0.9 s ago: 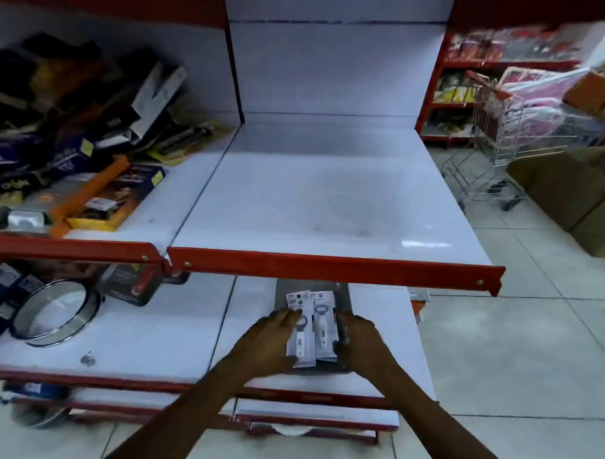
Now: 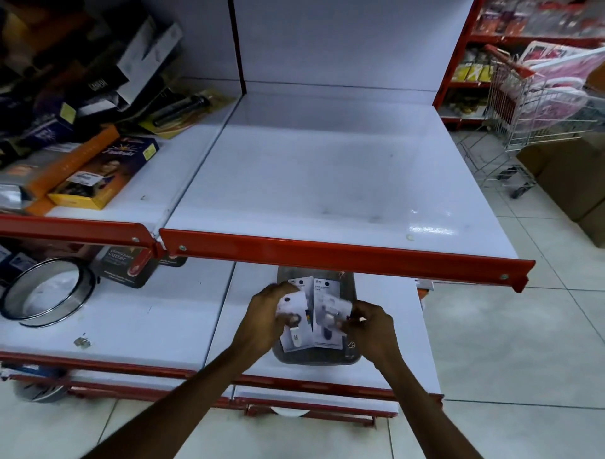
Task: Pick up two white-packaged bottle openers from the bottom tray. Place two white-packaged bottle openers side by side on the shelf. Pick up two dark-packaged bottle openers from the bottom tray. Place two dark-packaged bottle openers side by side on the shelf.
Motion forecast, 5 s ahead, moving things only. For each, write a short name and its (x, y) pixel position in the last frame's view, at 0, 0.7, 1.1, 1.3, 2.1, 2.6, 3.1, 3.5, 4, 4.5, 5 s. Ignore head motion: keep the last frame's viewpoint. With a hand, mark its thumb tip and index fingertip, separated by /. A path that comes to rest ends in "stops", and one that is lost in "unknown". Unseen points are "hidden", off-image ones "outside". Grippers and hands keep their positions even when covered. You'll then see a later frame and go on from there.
white-handled bottle opener pack: (295, 317) (282, 177) (290, 197) (291, 202) stops
white-handled bottle opener pack: (333, 310) (367, 145) (343, 203) (342, 207) stops
dark-handled bottle opener pack: hidden (301, 332) (301, 332) (301, 332) (301, 332) (301, 332) (302, 309) (303, 306) (304, 300) (296, 335) (371, 201)
dark-handled bottle opener pack: hidden (331, 333) (331, 333) (331, 333) (331, 333) (331, 333) (327, 311) (326, 312) (332, 302) (363, 292) (555, 104)
left hand: (297, 318)/(298, 294) (262, 127)/(258, 77) (294, 162)/(285, 133) (301, 210)/(305, 174) (301, 235)/(303, 191) (313, 279)/(307, 272) (300, 343)/(302, 300) (311, 344)/(305, 313) (305, 323)/(309, 305) (290, 342)/(292, 324) (357, 114)/(368, 88)
right hand: (332, 321)/(341, 315) (391, 151)/(395, 134) (356, 199)/(377, 202) (342, 207)/(352, 180) (335, 223)/(334, 193) (382, 283)/(367, 281) (328, 338)/(329, 301) (328, 340)/(328, 317) (342, 315)/(337, 299) (375, 302)/(376, 269) (579, 81)/(555, 73)

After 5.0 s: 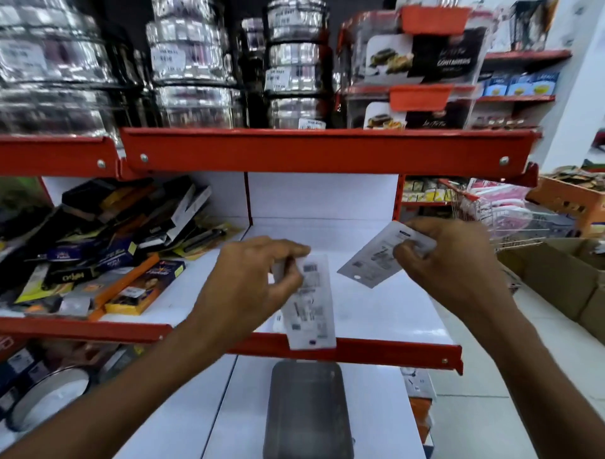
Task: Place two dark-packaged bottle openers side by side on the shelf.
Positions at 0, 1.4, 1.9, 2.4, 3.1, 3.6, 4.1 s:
dark-handled bottle opener pack: (308, 301) (345, 311) stops
dark-handled bottle opener pack: (384, 255) (386, 312) (383, 315) (380, 315) (375, 312) stops
left hand: (297, 262)/(303, 250) (355, 325)/(349, 293) (359, 332)/(354, 299) (313, 320)/(312, 286) (309, 327)/(313, 295) (275, 328)/(282, 289) (281, 320)/(285, 280)
right hand: (402, 242)/(395, 237) (377, 314)/(378, 305) (378, 320)/(377, 305) (358, 311)/(361, 293) (356, 315)/(356, 306) (356, 315)/(354, 301) (355, 312)/(356, 296)

